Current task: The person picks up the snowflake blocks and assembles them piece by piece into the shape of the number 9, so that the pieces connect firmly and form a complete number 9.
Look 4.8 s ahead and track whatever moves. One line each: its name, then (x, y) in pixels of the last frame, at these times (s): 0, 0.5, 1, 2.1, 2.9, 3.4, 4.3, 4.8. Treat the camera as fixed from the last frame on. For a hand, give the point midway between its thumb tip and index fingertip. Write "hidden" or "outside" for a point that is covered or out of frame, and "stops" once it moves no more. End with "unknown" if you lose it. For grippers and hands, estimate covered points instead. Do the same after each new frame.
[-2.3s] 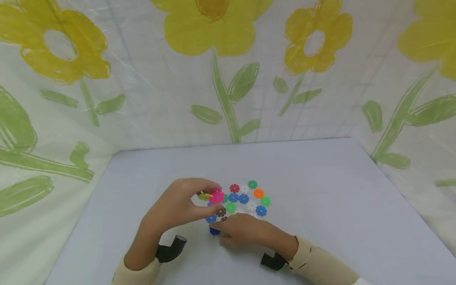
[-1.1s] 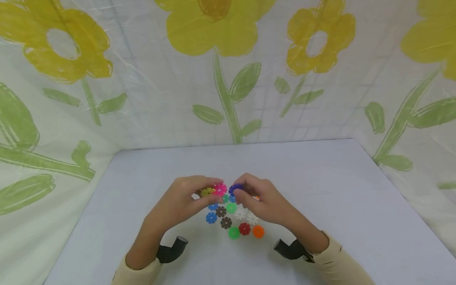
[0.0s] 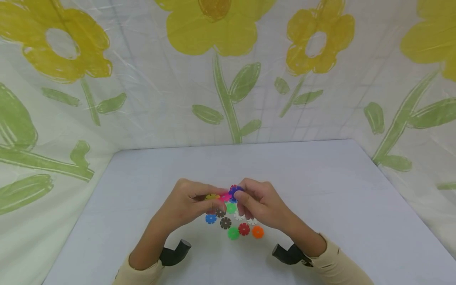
pink snowflake block: (225, 197) (228, 198) (229, 200) (214, 191) (217, 195) (221, 199) stops
dark blue snowflake block: (235, 193) (238, 193) (237, 195) (217, 183) (223, 187) (228, 191) (232, 195) (229, 192)
orange snowflake block: (258, 232) (258, 232) (258, 232) (255, 232) (240, 200) (239, 194) (240, 198) (241, 192)
left hand: (223, 202) (226, 204) (228, 205) (212, 187) (218, 188) (225, 194) (223, 197) (232, 196)
right hand: (234, 201) (237, 201) (236, 203) (255, 231) (235, 201) (237, 194) (235, 198) (235, 186)

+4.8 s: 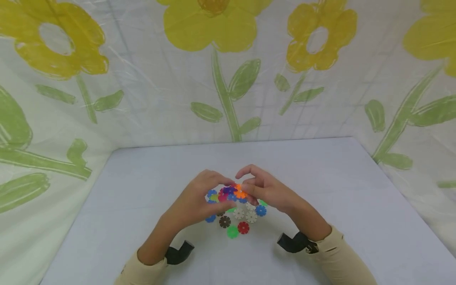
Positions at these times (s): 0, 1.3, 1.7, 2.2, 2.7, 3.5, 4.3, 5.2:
yellow snowflake block: (214, 198) hidden hidden hidden (219, 205) (217, 212) (221, 218) (224, 202)
pink snowflake block: (222, 196) hidden hidden hidden hidden (218, 205) (222, 210) (221, 198)
dark blue snowflake block: (229, 191) (224, 191) (223, 190) (221, 187) (222, 186) hidden (222, 194) (219, 191)
orange snowflake block: (241, 191) (235, 190) (234, 189) (233, 185) (235, 186) (234, 189) (234, 188) (221, 183)
orange snowflake block: hidden (257, 192) (252, 181) (247, 181) (244, 181) (242, 184) (241, 183) (227, 176)
left hand: (231, 196) (232, 192) (231, 190) (231, 187) (231, 187) (229, 192) (232, 191) (220, 179)
right hand: (235, 185) (255, 192) (250, 183) (241, 184) (239, 185) (235, 186) (233, 185) (243, 231)

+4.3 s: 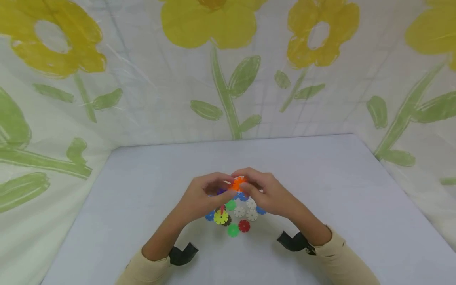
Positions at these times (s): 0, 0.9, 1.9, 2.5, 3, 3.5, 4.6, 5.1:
yellow snowflake block: (221, 217) (224, 200) (221, 208) (227, 204) (230, 198) (227, 200) (224, 196) (231, 203)
pink snowflake block: (222, 209) (220, 197) (218, 202) (221, 200) (225, 194) hidden hidden hidden
orange snowflake block: (234, 187) (220, 181) (217, 186) (219, 185) hidden hidden hidden hidden
orange snowflake block: (240, 182) (226, 175) (225, 179) (226, 179) (229, 181) (232, 186) (231, 185) (227, 188)
red snowflake block: (244, 226) (244, 226) (244, 228) (239, 210) (242, 185) (242, 186) (236, 186) (235, 185)
left hand: (231, 189) (219, 178) (219, 178) (220, 179) (224, 183) (226, 188) (224, 187) (233, 189)
right hand: (232, 183) (244, 230) (241, 231) (235, 214) (240, 186) (240, 186) (234, 185) (234, 183)

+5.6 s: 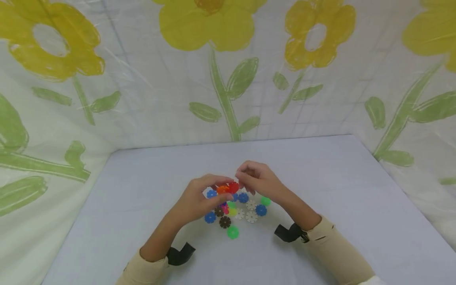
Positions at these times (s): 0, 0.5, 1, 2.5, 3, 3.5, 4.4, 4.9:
yellow snowflake block: (232, 211) (236, 224) (237, 227) (236, 227) (236, 226) (231, 228) (235, 223) (235, 220)
pink snowflake block: (225, 209) (228, 216) (229, 219) (229, 219) (229, 221) (225, 222) (228, 219) (227, 216)
dark blue snowflake block: (221, 205) (221, 209) stops
orange snowflake block: (223, 189) (222, 187) (224, 191) (226, 194) (221, 194) (221, 194) (221, 199) (221, 198)
red snowflake block: hidden hidden (238, 181) (238, 177) (235, 181) (233, 183) (232, 190) (230, 189)
right hand: (233, 179) (230, 188) (231, 190) (236, 176) (232, 181) (231, 182) (227, 187) (246, 206)

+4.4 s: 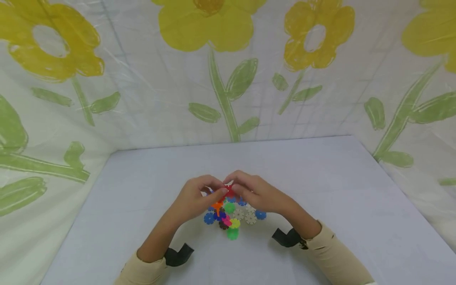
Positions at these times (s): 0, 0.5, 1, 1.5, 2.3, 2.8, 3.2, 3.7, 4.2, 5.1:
yellow snowflake block: (234, 224) (234, 221) (234, 214) (238, 213) (234, 205) (231, 205) (236, 207) (250, 209) (244, 209) (240, 210)
pink snowflake block: (227, 220) (226, 217) (226, 211) (230, 210) (226, 203) (225, 204) (229, 209) (240, 210) (235, 209) (230, 210)
dark blue snowflake block: (219, 215) (220, 212) (221, 209) (223, 206) hidden hidden hidden (233, 209) (228, 209) (224, 210)
orange snowflake block: (217, 207) (217, 205) (217, 204) (218, 202) hidden hidden hidden (226, 210) (222, 210) (219, 212)
orange snowflake block: (220, 200) (220, 199) (219, 197) (219, 196) (215, 195) (213, 194) (214, 201) hidden hidden hidden
red snowflake block: (231, 191) (229, 190) (229, 189) (227, 185) (231, 188) (230, 186) (226, 192) (223, 193) (219, 193) (216, 194)
white snowflake block: hidden hidden (249, 208) (240, 185) (239, 187) (237, 186) (234, 188) (232, 189) (229, 188) (227, 189)
white snowflake block: (239, 214) (239, 214) (239, 214) (239, 214) (239, 214) (239, 214) (239, 214) (239, 214) (241, 203) (243, 186)
right hand: (226, 188) (245, 207) (248, 209) (238, 185) (237, 186) (235, 186) (232, 186) (233, 179) (238, 210) (239, 188)

